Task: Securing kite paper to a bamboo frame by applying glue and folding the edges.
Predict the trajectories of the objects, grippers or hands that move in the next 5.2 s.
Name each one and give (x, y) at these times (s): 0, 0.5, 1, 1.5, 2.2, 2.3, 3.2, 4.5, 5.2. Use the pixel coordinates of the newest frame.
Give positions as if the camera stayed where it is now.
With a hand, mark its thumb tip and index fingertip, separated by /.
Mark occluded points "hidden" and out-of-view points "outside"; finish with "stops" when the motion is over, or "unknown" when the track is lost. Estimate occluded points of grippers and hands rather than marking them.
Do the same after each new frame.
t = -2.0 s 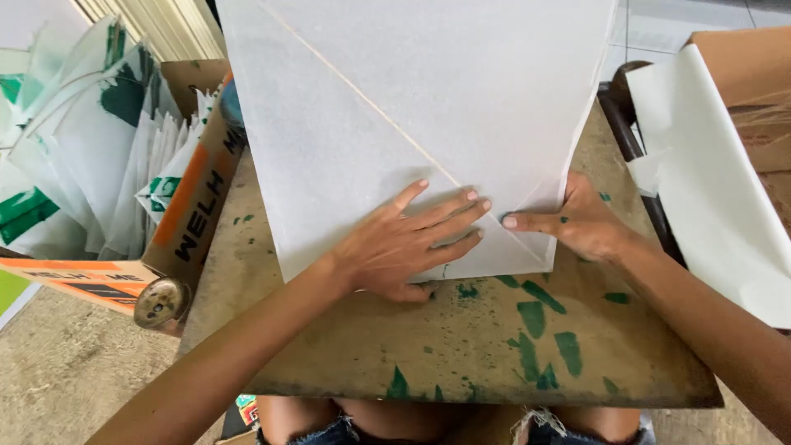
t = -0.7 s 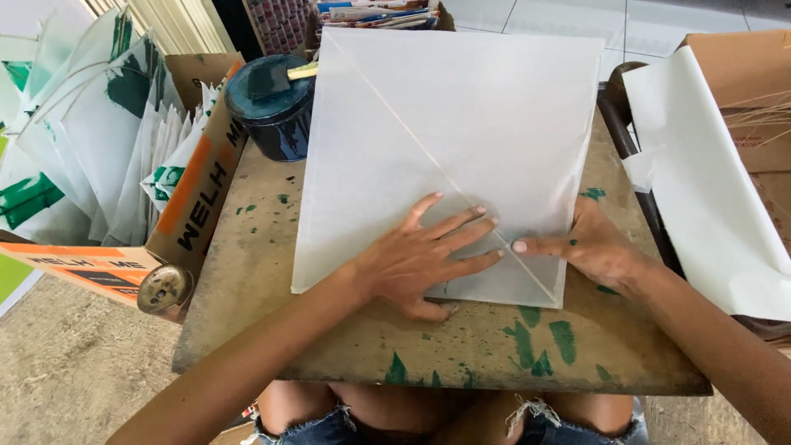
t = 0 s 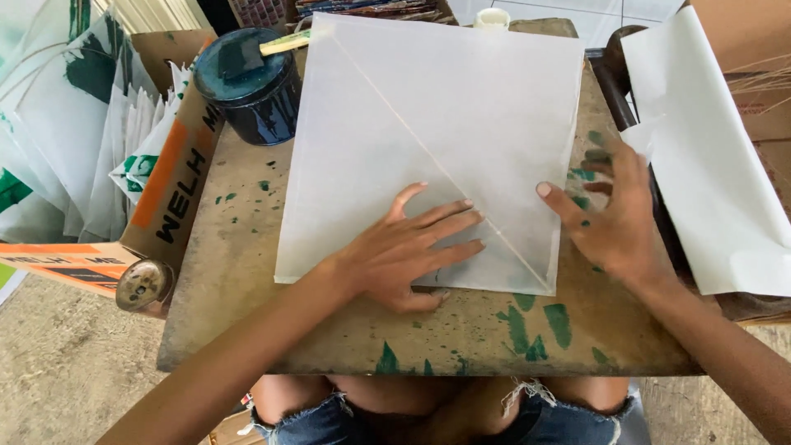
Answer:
white paper kite with bamboo frame: (433, 148) (436, 147) (433, 147) (430, 148) (431, 152) (431, 150) (431, 161) (422, 172) (425, 169)
left hand: (444, 298)/(484, 246) (442, 316)/(467, 266) (438, 319)/(460, 283) (434, 332)/(458, 293) (434, 337)/(458, 302) (434, 336)/(456, 300) (427, 333)/(450, 297) (421, 343)/(443, 310) (475, 369)/(484, 299)
right hand: (546, 191)/(595, 138) (507, 311)/(492, 276) (505, 325)/(487, 297) (505, 336)/(484, 307) (508, 345)/(485, 310) (511, 341)/(489, 305) (511, 332)/(486, 307) (522, 337)/(495, 314) (532, 340)/(520, 305)

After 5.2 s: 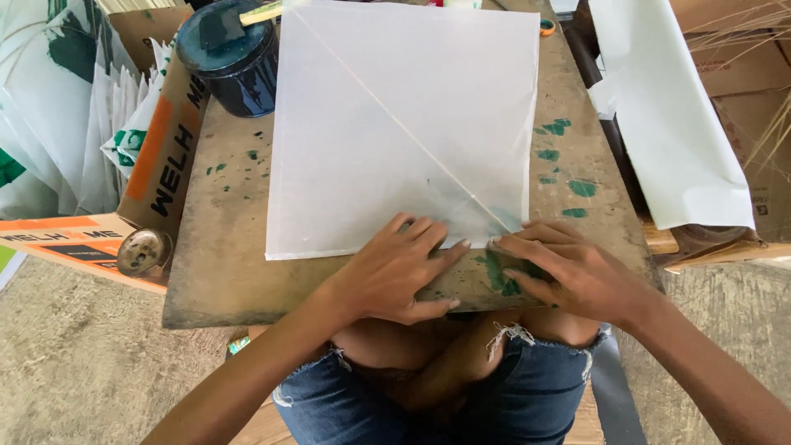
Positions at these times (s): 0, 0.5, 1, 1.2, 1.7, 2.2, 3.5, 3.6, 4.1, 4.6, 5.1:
white paper kite with bamboo frame: (404, 126) (401, 126) (400, 126) (399, 126) (399, 123) (393, 122) (374, 129) (379, 125) (397, 127) (407, 126) (410, 126)
left hand: (458, 305)/(464, 243) (413, 290)/(410, 256) (381, 279)/(377, 265) (370, 278)/(366, 266) (358, 272)/(360, 261) (310, 270)/(322, 258) (274, 285)/(289, 268) (280, 284)/(294, 268) (396, 283)/(407, 273) (444, 287)/(464, 259) (464, 281)/(482, 252)
right hand: (509, 279)/(495, 245) (513, 275)/(504, 242) (463, 260)/(444, 248) (455, 262)/(434, 261) (467, 260)/(437, 243) (389, 264)/(363, 263) (333, 276)/(309, 273) (348, 276)/(331, 270) (443, 264)/(440, 262) (502, 263)/(495, 253) (516, 260)/(509, 247)

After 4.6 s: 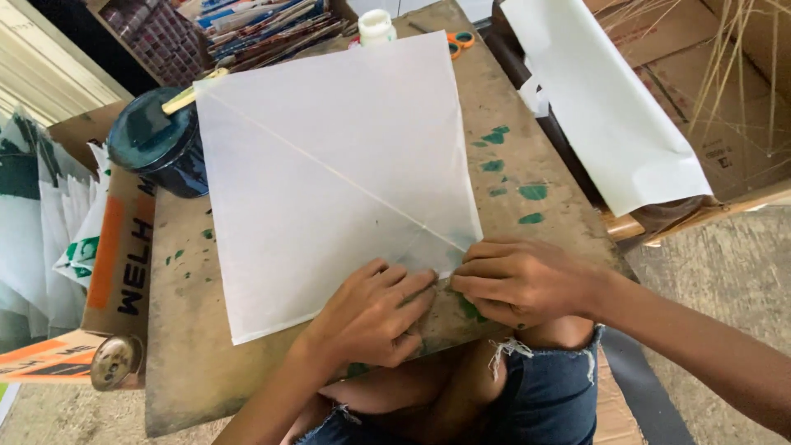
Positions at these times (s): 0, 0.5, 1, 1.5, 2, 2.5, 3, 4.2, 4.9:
white paper kite with bamboo frame: (339, 179) (342, 179) (342, 187) (336, 180) (339, 178) (352, 173) (365, 161) (196, 137) (160, 121)
left hand: (417, 328)/(429, 295) (434, 319)/(446, 284) (433, 301)/(457, 269) (454, 260)/(460, 200) (451, 251)/(453, 195) (465, 207)/(466, 129) (499, 67)/outside unknown
right hand: (464, 296)/(455, 285) (478, 288)/(467, 276) (474, 282)/(464, 268) (476, 175)/(487, 133) (441, 162)/(461, 132) (467, 133)/(477, 121) outside/(494, 42) unknown

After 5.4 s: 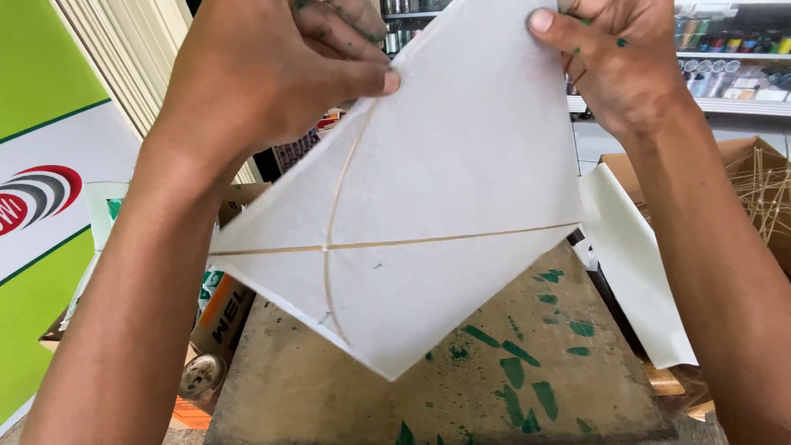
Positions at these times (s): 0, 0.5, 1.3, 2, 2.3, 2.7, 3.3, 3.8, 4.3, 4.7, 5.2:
white paper kite with bamboo frame: (420, 198) (451, 192) (444, 214) (442, 328) (443, 332) (439, 315) (438, 303) stops
small white glue jar: (472, 182) (472, 182) (472, 182) (472, 182) (472, 182) (472, 182) (472, 182) (472, 182) (472, 182) (472, 179) (470, 202)
left hand: (394, 90)/(365, 57) (390, 111)/(381, 66) (378, 87)/(376, 59) (429, 220)/(430, 207) (429, 233)/(436, 227) (436, 225)/(442, 220) (492, 248)/(487, 220) (504, 259)/(492, 225) (504, 249)/(489, 223) (485, 200)/(450, 182) (477, 224)/(457, 202)
right hand: (538, 20)/outside (546, 23)/outside (532, 47)/(563, 4) (508, 228)/(515, 205) (501, 236)/(513, 213) (501, 231)/(509, 212) (509, 226)/(515, 208) (518, 226)/(522, 205) (514, 229)/(524, 206) (508, 222)/(515, 203) (491, 232)/(504, 193)

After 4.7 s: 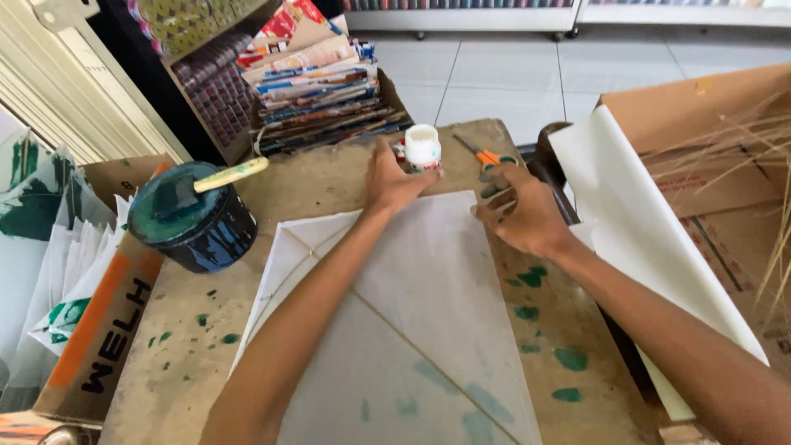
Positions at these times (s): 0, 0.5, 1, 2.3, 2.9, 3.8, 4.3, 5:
small white glue jar: (421, 148) (414, 193) (403, 232) (418, 251) (407, 236) (409, 188) (409, 195) (410, 203)
left hand: (444, 175)/(398, 147) (429, 217)/(402, 183) (420, 258)/(394, 224) (417, 266)/(414, 222) (415, 256)/(395, 211) (424, 212)/(399, 184) (425, 218)/(399, 186) (419, 236)/(396, 198)
right hand: (473, 208)/(484, 178) (447, 232)/(465, 172) (428, 272)/(429, 214) (411, 272)/(430, 267) (420, 268)/(424, 224) (496, 208)/(486, 186) (495, 211)/(487, 184) (495, 216)/(483, 188)

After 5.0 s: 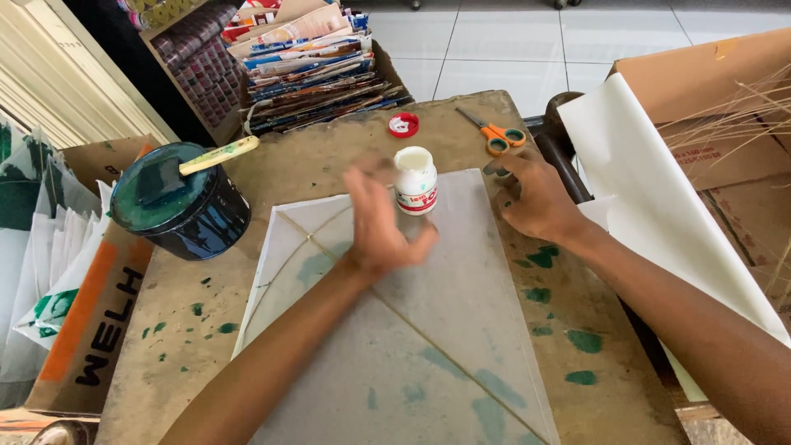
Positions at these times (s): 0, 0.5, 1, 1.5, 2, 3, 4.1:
left hand: (425, 216)/(400, 175) (475, 233)/(475, 196) (475, 230)/(478, 192) (474, 229)/(478, 196) stops
right hand: (504, 193)/(491, 163) (497, 186)/(481, 165) (495, 185)/(480, 163) (495, 184)/(480, 166) (494, 190)/(479, 170) (507, 225)/(487, 190) (530, 202)/(501, 180)

